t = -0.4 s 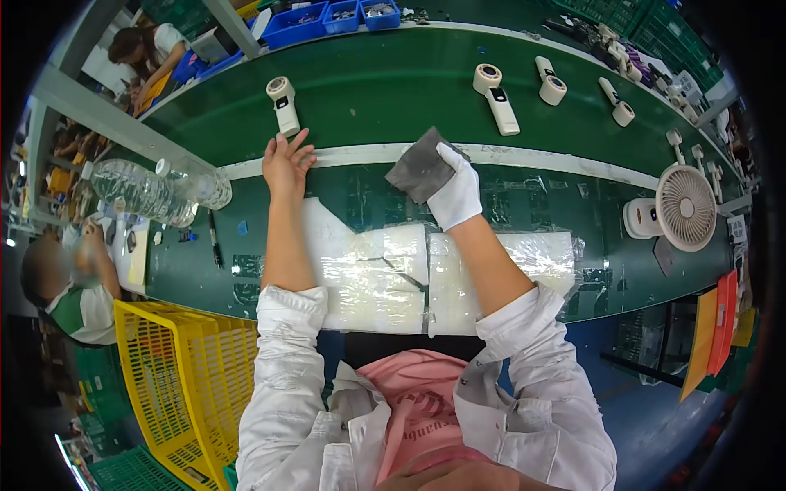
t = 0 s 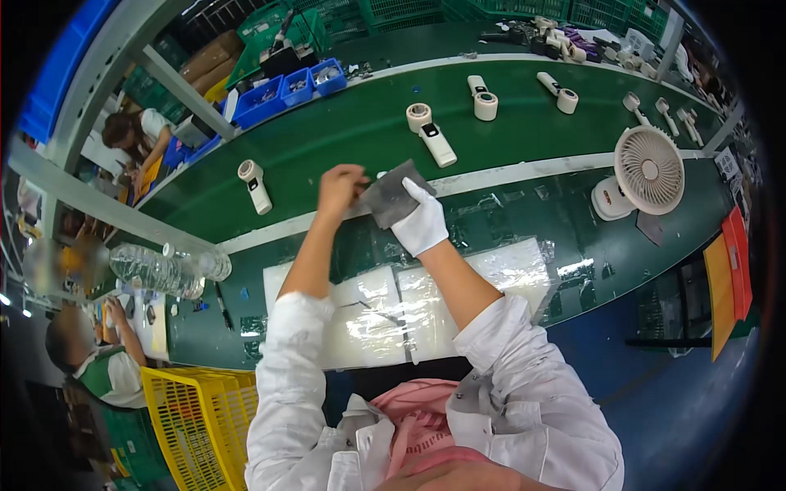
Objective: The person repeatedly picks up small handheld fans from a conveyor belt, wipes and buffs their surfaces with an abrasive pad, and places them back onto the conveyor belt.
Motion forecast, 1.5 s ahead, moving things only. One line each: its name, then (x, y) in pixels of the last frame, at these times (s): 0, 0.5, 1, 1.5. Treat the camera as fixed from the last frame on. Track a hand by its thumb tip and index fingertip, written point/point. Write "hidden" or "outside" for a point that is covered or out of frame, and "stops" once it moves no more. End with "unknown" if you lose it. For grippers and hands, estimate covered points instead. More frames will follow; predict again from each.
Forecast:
gray abrasive pad: (394, 194) (448, 167) (412, 174) (362, 226)
small white handheld fan: (430, 133) (409, 124) (360, 220) (337, 228)
left hand: (359, 170)/(360, 171) (421, 133)/(411, 134) (374, 228)/(364, 207) (365, 241)/(351, 205)
right hand: (414, 180)/(401, 169) (461, 158)/(450, 145) (418, 169)/(411, 163) (357, 226)/(345, 210)

